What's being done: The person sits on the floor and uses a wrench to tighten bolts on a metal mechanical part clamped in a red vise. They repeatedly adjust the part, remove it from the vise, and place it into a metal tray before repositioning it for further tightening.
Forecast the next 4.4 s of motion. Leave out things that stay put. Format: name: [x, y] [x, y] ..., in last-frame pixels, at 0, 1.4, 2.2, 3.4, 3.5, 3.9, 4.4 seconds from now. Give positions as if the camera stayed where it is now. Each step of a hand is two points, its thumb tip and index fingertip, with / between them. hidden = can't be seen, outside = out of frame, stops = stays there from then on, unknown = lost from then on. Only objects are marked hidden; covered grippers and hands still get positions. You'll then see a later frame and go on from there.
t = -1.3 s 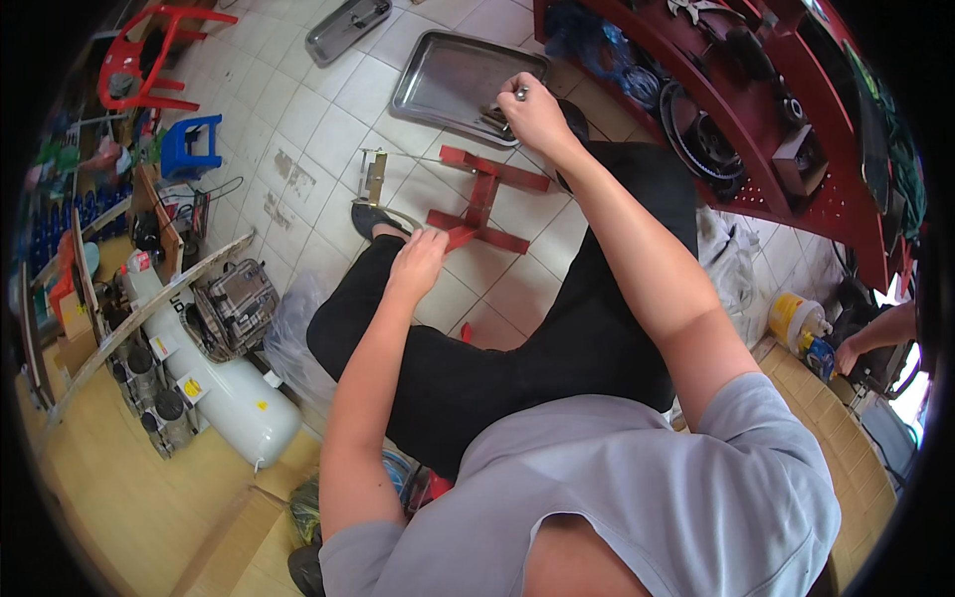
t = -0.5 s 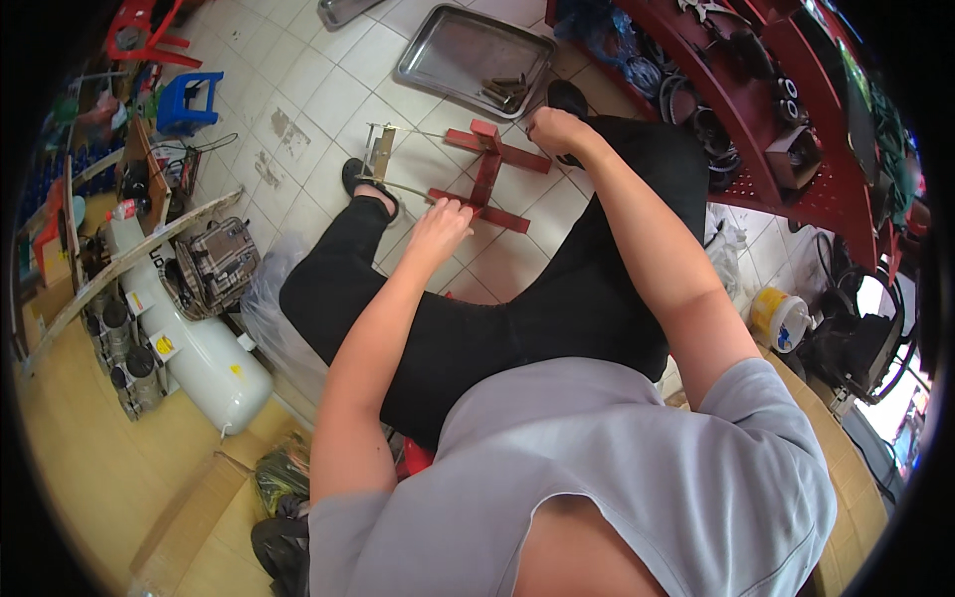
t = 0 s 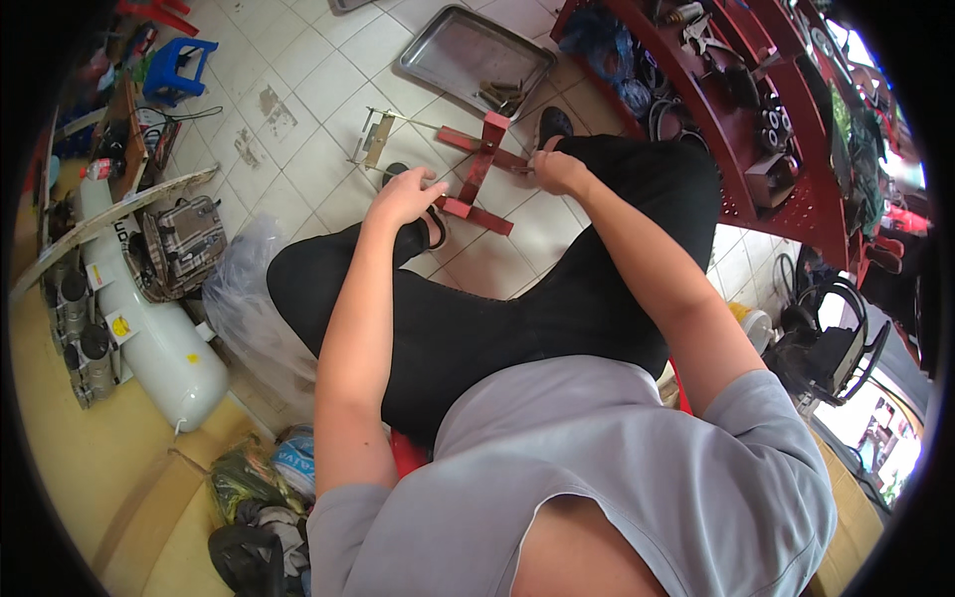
silver socket wrench: [524, 170] [504, 151] [490, 148] [474, 85] [481, 101] [511, 170] [533, 192]
left hand: [444, 185]/[428, 177] [442, 137]/[433, 133] [437, 139]/[432, 135] [414, 106]/[407, 106] [410, 92]/[409, 96] [396, 81]/[398, 84] [404, 88]/[406, 90]
right hand: [540, 176]/[543, 172] [536, 167]/[543, 170] [506, 156]/[517, 157] [440, 117]/[447, 110] [450, 104]/[450, 97] [519, 176]/[535, 180] [544, 211]/[552, 204]

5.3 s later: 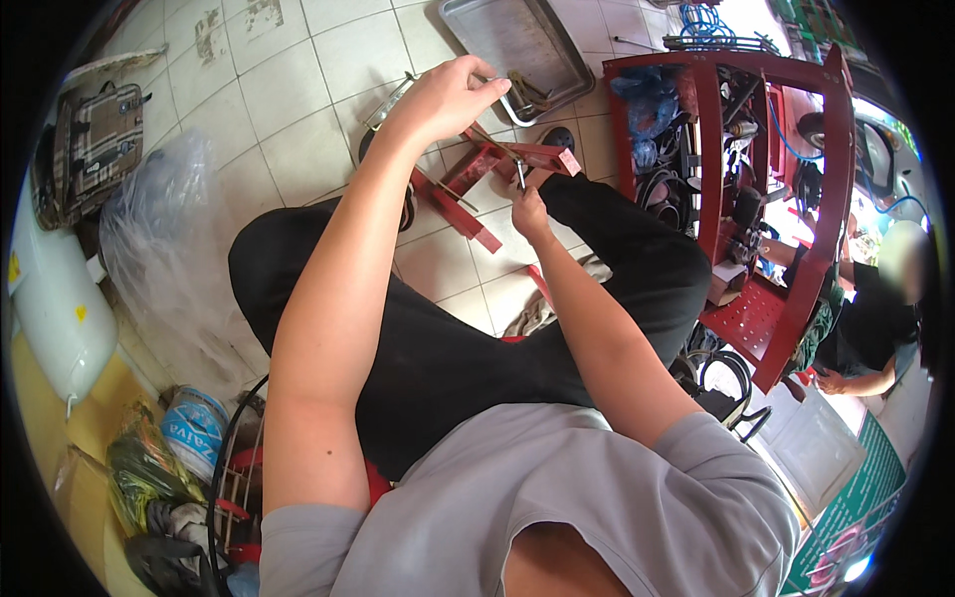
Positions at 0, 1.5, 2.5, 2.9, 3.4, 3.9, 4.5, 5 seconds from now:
silver socket wrench: [521, 178] [512, 176] [520, 172] [536, 170] [512, 202] [509, 178] [491, 187] [501, 182]
left hand: [509, 85]/[488, 79] [512, 116]/[490, 109] [527, 113]/[504, 101] [533, 99]/[509, 87] [517, 109]/[492, 97] [490, 163]/[483, 174] [494, 175]/[487, 167] [499, 168]/[512, 143]
right hand: [517, 190]/[521, 193] [505, 177]/[504, 183] [520, 187]/[529, 185] [550, 173]/[545, 174] [525, 208]/[526, 222] [515, 187]/[515, 210] [502, 204]/[498, 203] [511, 207]/[508, 201]

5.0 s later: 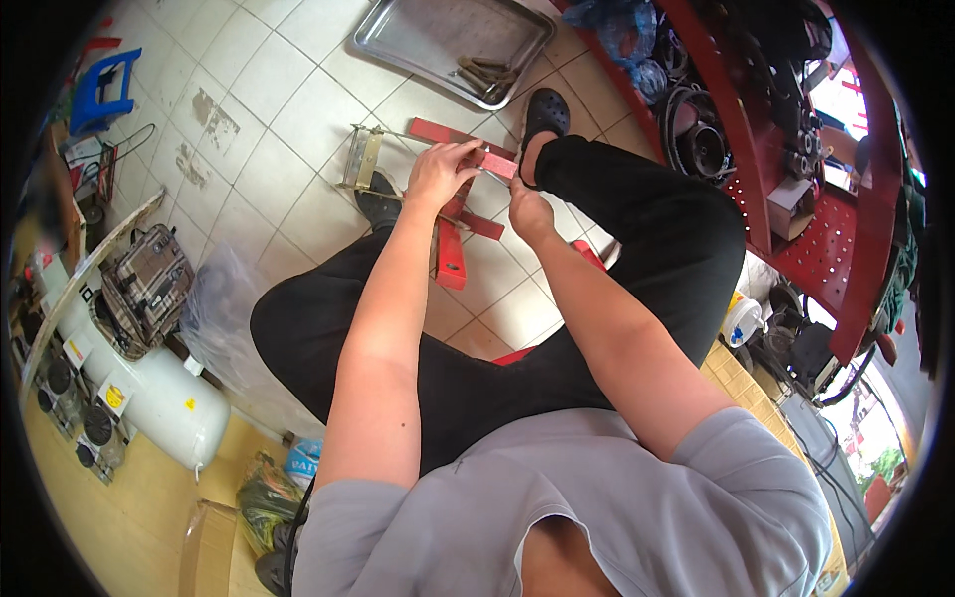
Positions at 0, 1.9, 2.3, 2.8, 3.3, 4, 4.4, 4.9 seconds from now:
silver socket wrench: [500, 176] [449, 159] [449, 166] [446, 171] [496, 179] [510, 179] [470, 170] [441, 162]
left hand: [477, 174]/[478, 143] [466, 197]/[461, 186] [434, 221]/[425, 207] [437, 209]/[431, 193] [475, 168]/[470, 167] [477, 169]/[466, 166] [475, 169]/[472, 169] [481, 190]/[477, 189]
right hand: [518, 198]/[516, 192] [416, 174]/[435, 162] [417, 179]/[426, 169] [439, 199]/[450, 183] [521, 202]/[519, 200] [537, 201]/[543, 200] [463, 199]/[459, 185] [397, 176]/[403, 171]

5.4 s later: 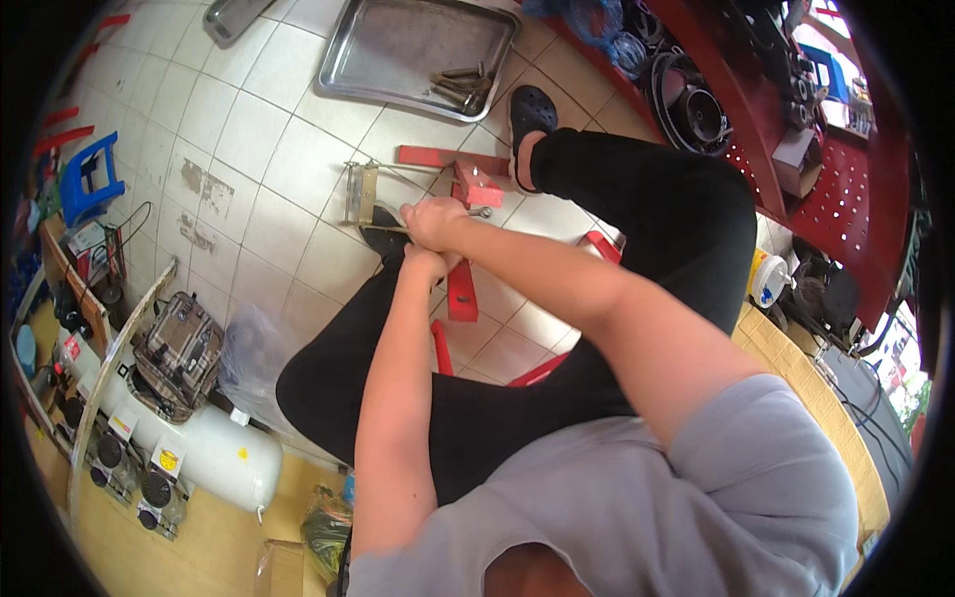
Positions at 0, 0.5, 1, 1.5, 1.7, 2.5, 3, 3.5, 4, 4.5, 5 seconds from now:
silver socket wrench: [470, 212] [524, 129] [507, 134] [468, 156] [466, 155] [468, 154] stops
left hand: [459, 259]/[446, 232] [463, 190]/[460, 187] [454, 197]/[456, 193] [467, 199]/[471, 193] [467, 199]/[470, 194] [463, 197]/[471, 197] [460, 196]/[465, 193] [462, 199]/[470, 198] [463, 198]/[472, 197] [463, 196]/[471, 198] [468, 195]/[479, 191]
right hand: [417, 232]/[423, 222] [508, 139]/[522, 135] [496, 143]/[510, 140] [462, 172]/[477, 166] [460, 170]/[475, 163] [460, 170]/[477, 166] [461, 171]/[469, 168] [463, 168]/[477, 172] [463, 171]/[474, 167] stops

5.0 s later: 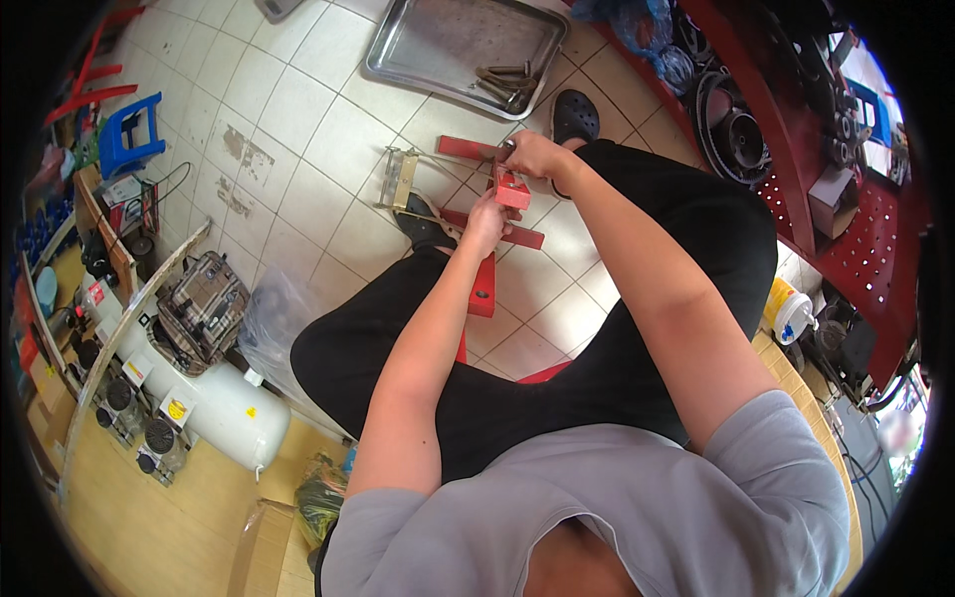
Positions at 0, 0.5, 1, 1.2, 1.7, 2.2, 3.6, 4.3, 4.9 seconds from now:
silver socket wrench: [507, 146] [510, 149] [527, 147] [530, 146] [525, 149] [524, 151] [578, 48] [571, 43] [541, 103]
small metal bolt: hidden hidden hidden hidden [506, 186] [510, 197] hidden [489, 110] [509, 119]
left hand: [501, 193]/[513, 190] [499, 188]/[511, 194] [514, 184]/[513, 184] [516, 185]/[519, 187] [515, 184]/[505, 181] [512, 209]/[503, 207] [487, 117]/[473, 113] [492, 108]/[486, 103] [509, 113]/[515, 112]
right hand: [502, 166]/[507, 161] [509, 169]/[511, 163] [525, 161]/[521, 160] [531, 162]/[522, 163] [530, 164]/[518, 165] [522, 166]/[519, 162] [546, 53]/[547, 61] [545, 49]/[542, 51] [537, 112]/[549, 97]

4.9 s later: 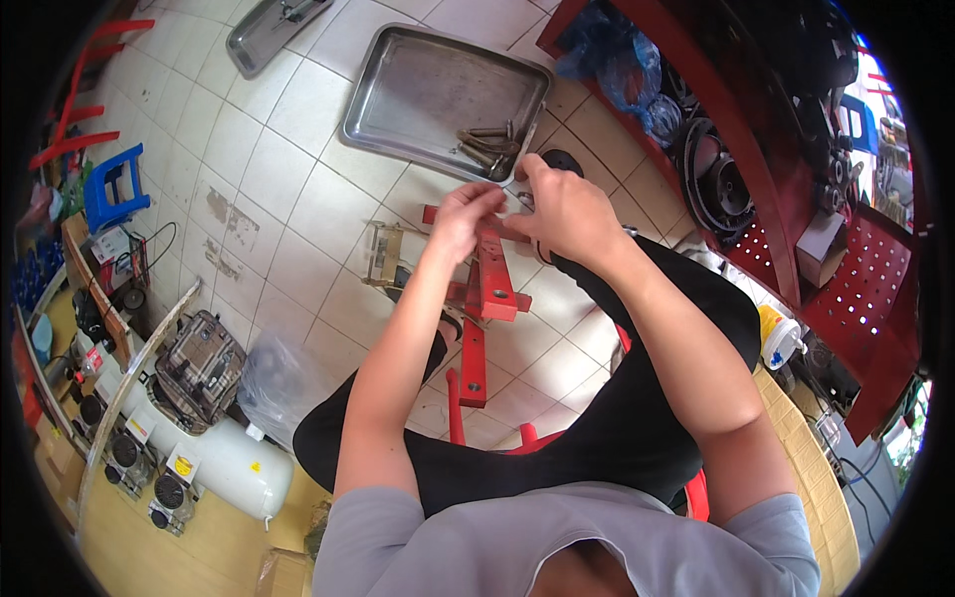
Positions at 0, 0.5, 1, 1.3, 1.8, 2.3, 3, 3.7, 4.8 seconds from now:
silver socket wrench: [527, 199] [526, 171] [536, 167] [532, 168] [501, 168] [505, 264] [506, 447] [505, 498] [466, 450]
brass-colored metal bracket with two curved arms: [386, 255] [386, 255] [388, 254] [393, 245] [326, 253] [268, 449] [404, 489] [405, 589] [364, 526]
left hand: [494, 193]/[499, 189] [426, 187]/[420, 186] [416, 277]/[421, 285] [410, 284]/[417, 287] [332, 295]/[341, 302] [266, 459]/[264, 430] [425, 393]/[429, 361] [446, 433]/[368, 447] [391, 458]/[346, 427]
right hand: [523, 211]/[535, 190] [511, 180]/[529, 164] [506, 180]/[524, 160] [497, 184]/[515, 163] [475, 183]/[489, 162] [412, 377]/[377, 297] [461, 478]/[442, 427] [459, 508]/[425, 486] [427, 460]/[440, 428]

